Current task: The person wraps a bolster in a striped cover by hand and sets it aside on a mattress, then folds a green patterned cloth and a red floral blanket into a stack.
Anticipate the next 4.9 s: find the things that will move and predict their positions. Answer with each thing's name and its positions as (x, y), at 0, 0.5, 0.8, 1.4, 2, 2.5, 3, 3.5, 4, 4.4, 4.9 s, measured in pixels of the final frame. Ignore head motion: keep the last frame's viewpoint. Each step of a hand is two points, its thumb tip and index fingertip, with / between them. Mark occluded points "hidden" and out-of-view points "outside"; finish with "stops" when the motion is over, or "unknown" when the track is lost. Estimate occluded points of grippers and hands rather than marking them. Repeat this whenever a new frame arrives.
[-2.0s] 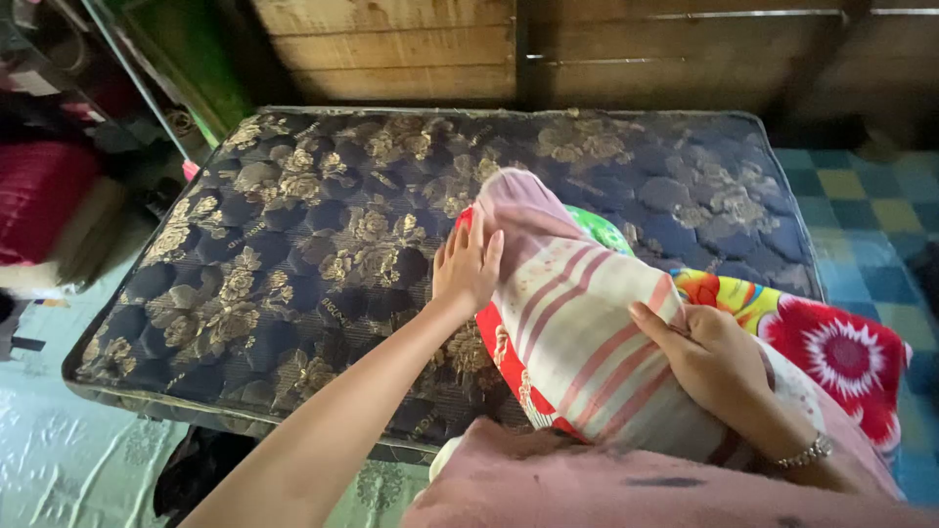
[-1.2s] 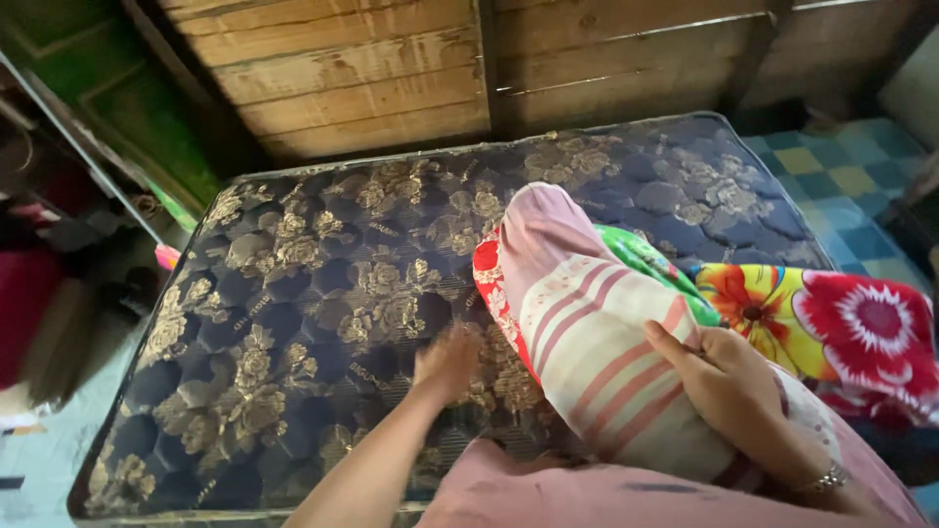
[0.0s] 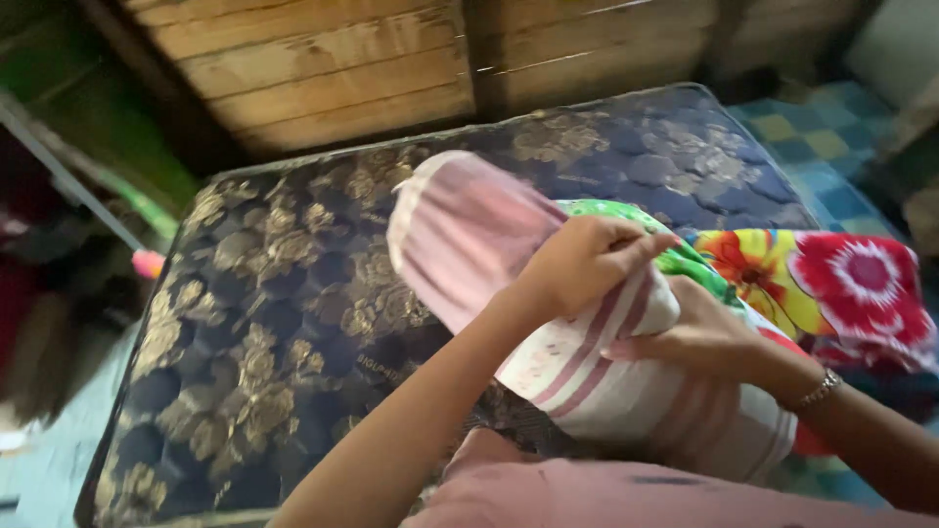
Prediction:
pink and white striped pillow: (616, 352) (693, 310) (691, 346) (680, 355) (669, 357) (674, 359) (667, 358) (674, 358) (672, 359) (698, 355) (720, 348)
left hand: (658, 242)/(656, 251) (628, 249)/(647, 191) (520, 246)/(524, 221) (621, 267)/(627, 225) (540, 239)/(521, 203) (487, 268)/(484, 245) (669, 262)/(674, 223) (496, 277)/(487, 261) (638, 257)/(642, 227) (540, 253)/(547, 238) (596, 246)/(582, 214)
right hand: (612, 356)/(601, 314) (715, 254)/(677, 251) (696, 297)/(666, 312) (669, 299)/(651, 310) (659, 305)/(640, 317) (659, 309)/(641, 314) (661, 302)/(640, 301) (654, 313)/(631, 313) (657, 311)/(628, 300) (678, 305)/(659, 310) (701, 298)/(683, 308)

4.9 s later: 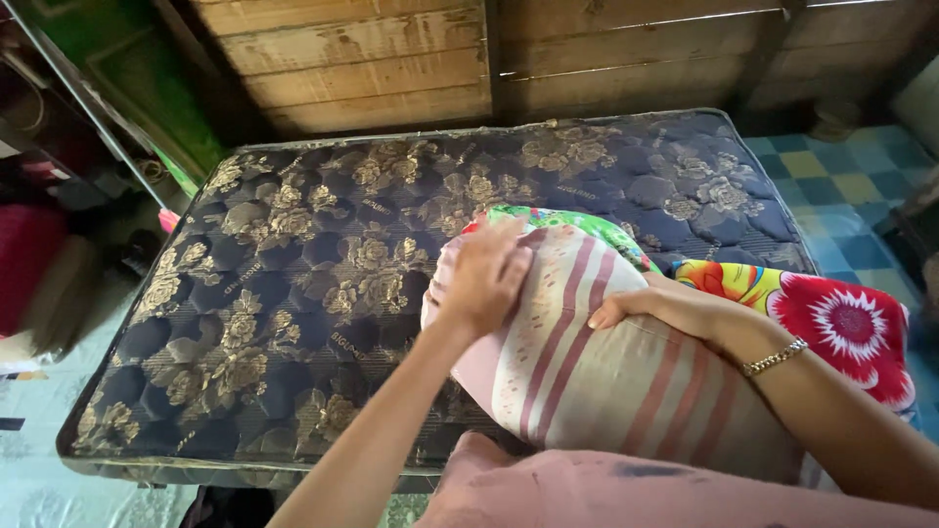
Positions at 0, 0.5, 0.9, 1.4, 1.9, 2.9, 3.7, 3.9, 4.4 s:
pink and white striped pillow: (624, 364) (636, 365) (613, 371) (572, 364) (551, 395) (668, 377) (694, 371) (667, 364) (588, 356)
left hand: (520, 251)/(517, 220) (521, 265)/(525, 248) (504, 274)/(511, 258) (472, 257)/(490, 246) (526, 338)/(554, 303) (537, 284)/(548, 260) (643, 302)/(648, 261) (502, 306)/(508, 280) (545, 274)/(559, 227)
right hand: (607, 312)/(599, 321) (616, 317)/(603, 333) (593, 323)/(590, 331) (557, 316)/(549, 327) (544, 341)/(538, 329) (642, 329)/(636, 335) (664, 323)/(648, 324) (655, 321)/(640, 329) (578, 305)/(566, 316)

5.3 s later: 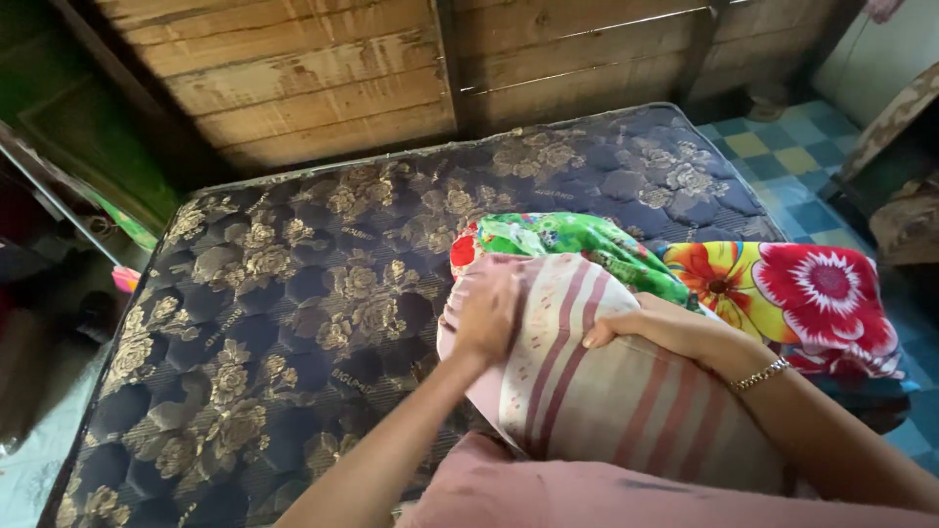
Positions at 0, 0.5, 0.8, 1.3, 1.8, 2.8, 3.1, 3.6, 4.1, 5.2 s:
pink and white striped pillow: (616, 381) (699, 356) (739, 355) (750, 339) (704, 337) (587, 372) (585, 377) (624, 362) (687, 348) (701, 339)
left hand: (520, 282)/(517, 264) (642, 313)/(645, 260) (683, 319)/(678, 265) (676, 307)/(668, 261) (563, 266)/(548, 236) (571, 293)/(578, 257) (552, 320)/(566, 283) (471, 280)/(465, 255) (581, 283)/(588, 255) (530, 331)/(512, 310)
right hand: (600, 335)/(594, 343) (667, 311)/(652, 318) (701, 310)/(684, 326) (711, 295)/(695, 311) (679, 294)/(662, 306) (582, 317)/(576, 323) (574, 337)/(570, 333) (598, 323)/(590, 330) (652, 312)/(638, 310) (676, 310)/(658, 303)

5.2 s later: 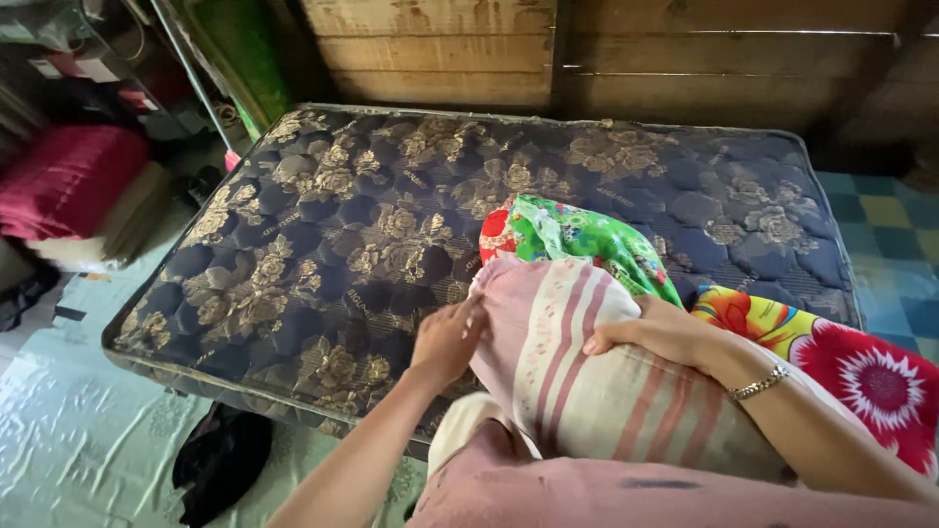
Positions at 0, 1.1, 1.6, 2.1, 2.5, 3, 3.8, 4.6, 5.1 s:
pink and white striped pillow: (628, 384) (467, 388) (477, 420) (592, 292) (612, 334) (642, 346) (624, 335) (553, 325) (532, 290)
left hand: (480, 320)/(476, 297) (361, 252)/(384, 238) (438, 294)/(468, 287) (453, 231)/(474, 194) (575, 241)/(596, 220) (684, 255)/(707, 233) (598, 208)/(611, 180) (488, 287)/(507, 298) (457, 219)/(487, 234)
right hand: (590, 344)/(595, 334) (414, 339)/(437, 327) (443, 365)/(459, 358) (621, 208)/(613, 213) (700, 268)/(674, 264) (714, 265)/(680, 271) (696, 261)/(657, 272) (628, 270)/(604, 268) (649, 282)/(617, 271)

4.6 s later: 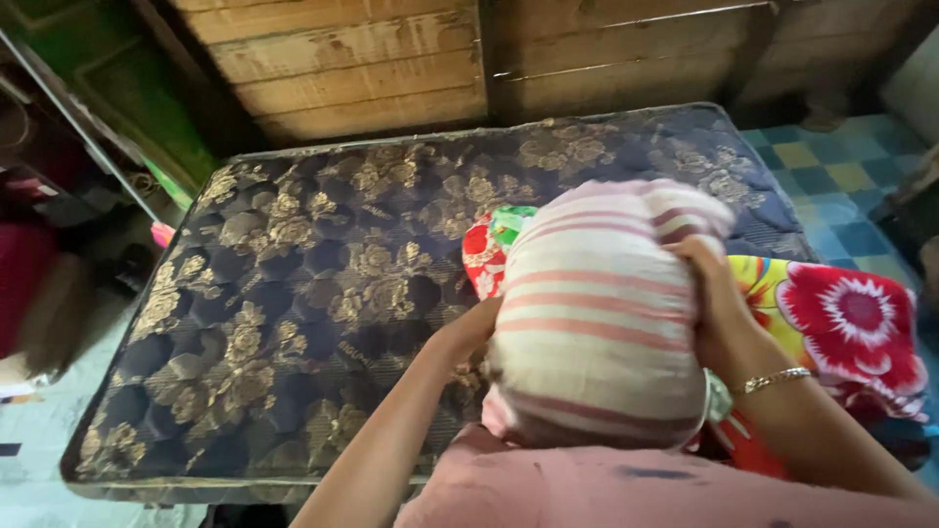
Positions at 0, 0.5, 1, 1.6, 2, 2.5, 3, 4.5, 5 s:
pink and white striped pillow: (602, 315) (582, 286) (459, 334) (469, 352) (494, 359) (496, 371) (549, 345) (582, 381) (623, 380)
left hand: (521, 293)/(534, 300) (498, 232)/(515, 241) (522, 272)/(513, 275) (507, 256)/(509, 276) (504, 304)/(506, 290) (513, 293)/(489, 330) (518, 212)/(550, 222) (540, 301)/(557, 283) (471, 299)/(470, 291)
right hand: (679, 246)/(647, 250) (697, 253)/(659, 250) (557, 335)/(591, 195) (494, 352)/(520, 308) (546, 302)/(527, 297) (528, 341)/(536, 286) (533, 243)/(549, 247) (599, 282)/(585, 281) (634, 280)/(634, 305)

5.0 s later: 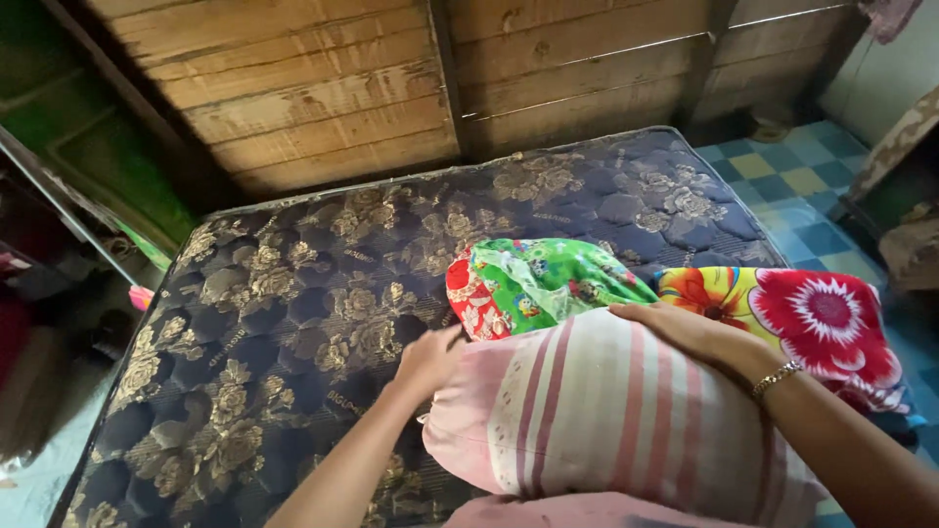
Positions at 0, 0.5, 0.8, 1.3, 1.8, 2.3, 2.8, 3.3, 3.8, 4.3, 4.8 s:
pink and white striped pillow: (624, 411) (687, 401) (706, 399) (734, 395) (704, 384) (651, 389) (600, 402) (590, 414) (621, 421) (683, 405) (709, 394)
left hand: (464, 341)/(462, 333) (691, 318)/(692, 281) (585, 351)/(588, 340) (716, 297)/(703, 268) (532, 353)/(522, 340) (642, 314)/(639, 283) (462, 309)/(445, 288) (542, 329)/(556, 317) (467, 328)/(457, 308) (606, 319)/(615, 324) (561, 308)/(543, 292)
right hand: (620, 308)/(624, 332) (662, 294)/(644, 304) (684, 291)/(683, 312) (693, 291)/(667, 293) (697, 282)/(687, 298) (643, 287)/(645, 302) (578, 301)/(592, 320) (572, 317)/(583, 335) (599, 311)/(611, 332) (651, 305)/(671, 325) (668, 293)/(688, 310)

